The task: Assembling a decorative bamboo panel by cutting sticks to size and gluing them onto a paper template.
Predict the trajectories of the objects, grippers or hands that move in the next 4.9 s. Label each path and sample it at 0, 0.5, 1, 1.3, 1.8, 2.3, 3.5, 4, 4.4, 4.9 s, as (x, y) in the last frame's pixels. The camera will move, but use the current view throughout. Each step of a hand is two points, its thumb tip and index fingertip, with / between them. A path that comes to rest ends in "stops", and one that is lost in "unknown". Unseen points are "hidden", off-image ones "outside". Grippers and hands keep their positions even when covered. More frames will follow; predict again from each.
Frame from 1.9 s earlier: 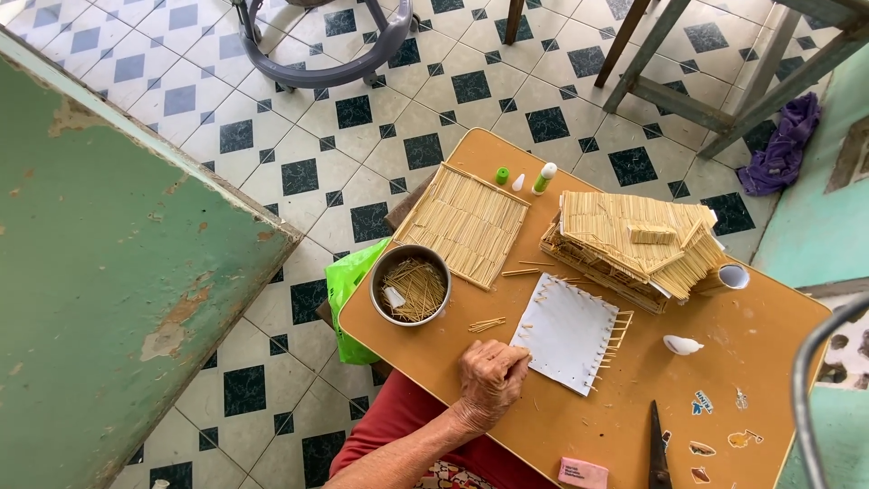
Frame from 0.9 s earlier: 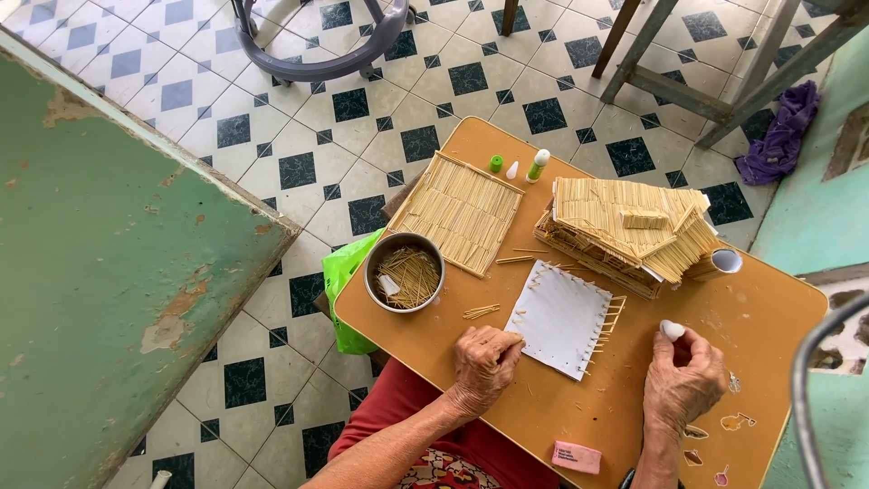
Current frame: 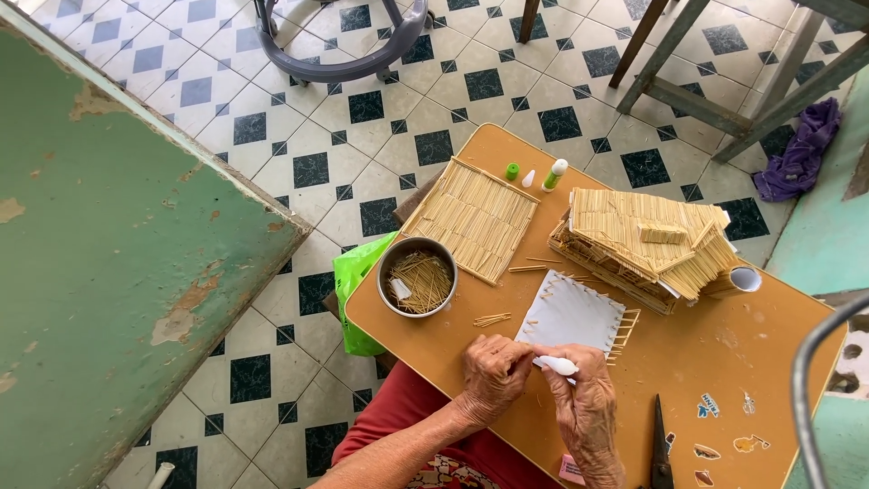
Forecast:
small white glue bottle: (557, 365) (555, 363) (572, 363) (582, 374) (558, 381) (550, 371) stops
right hand: (548, 366)/(544, 348) (547, 367)/(541, 348) (563, 369)/(567, 354) (585, 395)/(598, 379) (562, 395)/(576, 380) (555, 383)/(567, 372) (552, 378)/(561, 371) stops

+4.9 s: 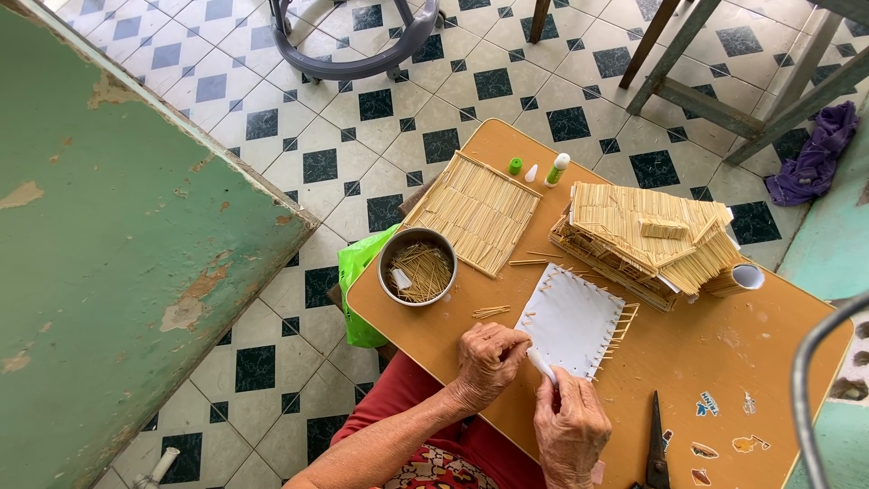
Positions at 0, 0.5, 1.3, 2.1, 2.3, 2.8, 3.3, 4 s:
small white glue bottle: (540, 363) (540, 363) (542, 365) (553, 373) (558, 381) (573, 388) (569, 386) (576, 407)
left hand: (528, 337)/(525, 343) (528, 337)/(525, 343) (522, 337)/(521, 345) (514, 334)/(533, 333) (519, 330)/(533, 334) (516, 329)/(529, 338) (520, 329)/(525, 338) (569, 417)/(565, 388)
right hand: (547, 376)/(556, 368) (546, 376)/(555, 369) (549, 375)/(554, 371) (559, 384)/(566, 380) (566, 390)/(572, 387) (577, 399)/(583, 392) (573, 396)/(580, 391) (572, 428)/(580, 406)

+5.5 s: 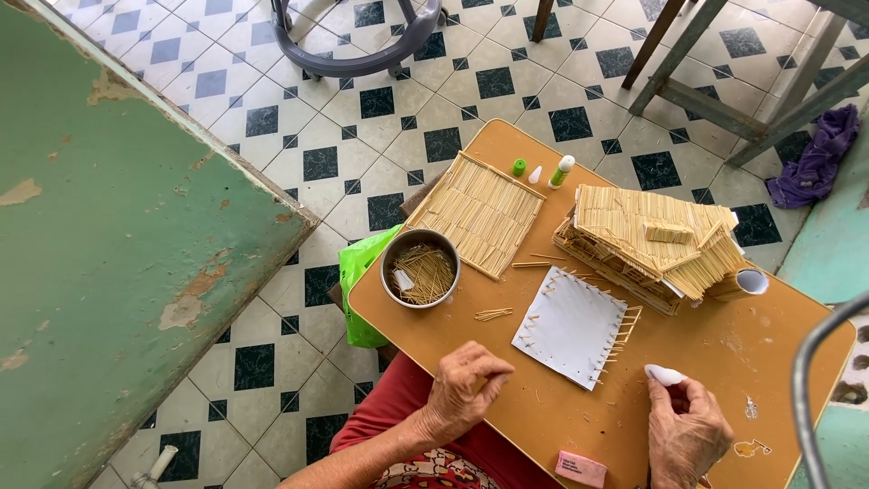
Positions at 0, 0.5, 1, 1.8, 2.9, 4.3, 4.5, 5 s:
short thin bamboo stick: hidden hidden hidden hidden hidden (523, 387) (526, 395) (532, 402)
left hand: (508, 371)/(509, 369) (493, 342)/(493, 342) (492, 344)/(493, 344) (492, 324)/(488, 307) (481, 310)/(483, 320) (522, 380)/(518, 389) (524, 388)/(526, 392) (528, 404)/(530, 406)
right hand: (651, 374)/(672, 378) (652, 375)/(671, 385) (653, 374)/(672, 374) (683, 415)/(698, 406) (520, 429)/(522, 423) (537, 382)/(530, 385) (535, 385)/(532, 385) (536, 410)/(538, 401)

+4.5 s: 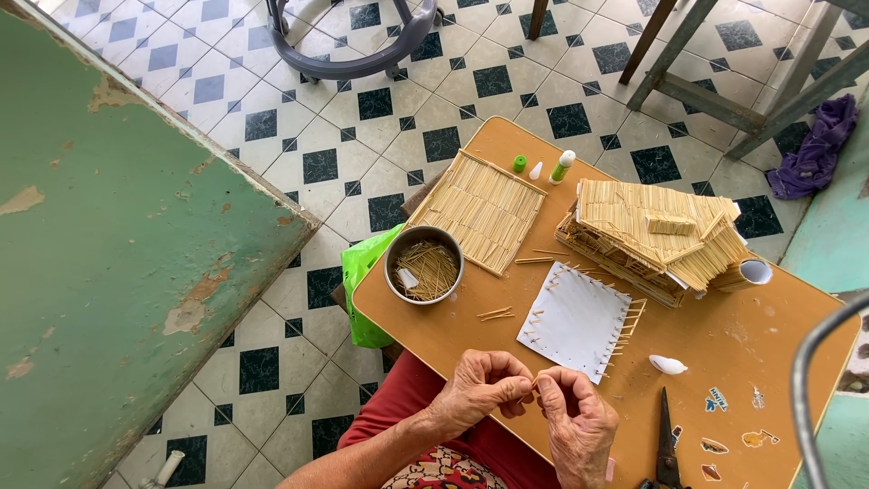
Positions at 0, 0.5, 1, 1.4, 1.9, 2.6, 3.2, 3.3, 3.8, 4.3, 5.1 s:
short thin bamboo stick: (534, 390) (540, 397) (539, 400) (573, 405) (586, 398) (571, 417) (553, 407) (552, 406) (549, 406) (552, 402) (566, 385)
left hand: (532, 382)/(533, 387) (536, 399)/(537, 401) (514, 355)/(517, 347) (515, 361)/(523, 343) (522, 360)/(525, 353) (548, 402)/(547, 382) (559, 402)/(551, 400) (555, 398)/(548, 398) (553, 397)/(549, 401) (560, 398)/(551, 395) (535, 351)/(548, 353)
right hand: (542, 380)/(539, 380) (543, 405)/(545, 396) (539, 401)/(544, 397) (581, 406)/(585, 405) (596, 394)/(599, 395) (579, 416)/(581, 411) (553, 403)/(559, 404) (553, 402)/(559, 403) (550, 404)/(555, 403) (553, 403)/(562, 401) (575, 390)/(578, 390)

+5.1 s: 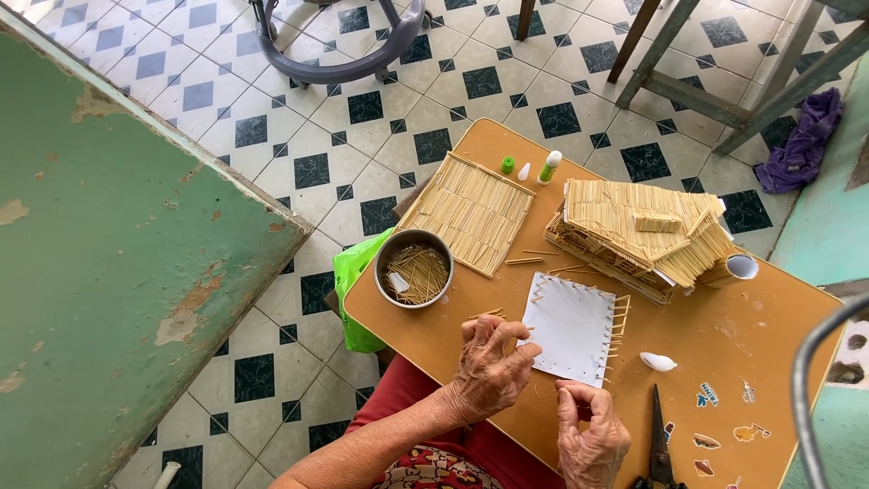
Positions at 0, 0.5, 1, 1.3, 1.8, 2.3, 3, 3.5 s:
short thin bamboo stick: (557, 384) (559, 388) (559, 369) (558, 366) (545, 362) (532, 353) (535, 355) (538, 356)
left hand: (523, 351)/(537, 352) (526, 351)/(537, 356) (529, 352)/(537, 354) (516, 361)/(525, 360) (526, 352)/(522, 349) (524, 348)/(522, 346) (522, 369)/(528, 350) (520, 365)/(527, 353)
right hand: (565, 389)/(569, 388) (567, 392)/(569, 389) (563, 369)/(567, 370) (563, 366)/(567, 367) (549, 366)/(552, 362) (537, 356)/(540, 352) (543, 359)/(543, 355) (544, 359)/(546, 355)

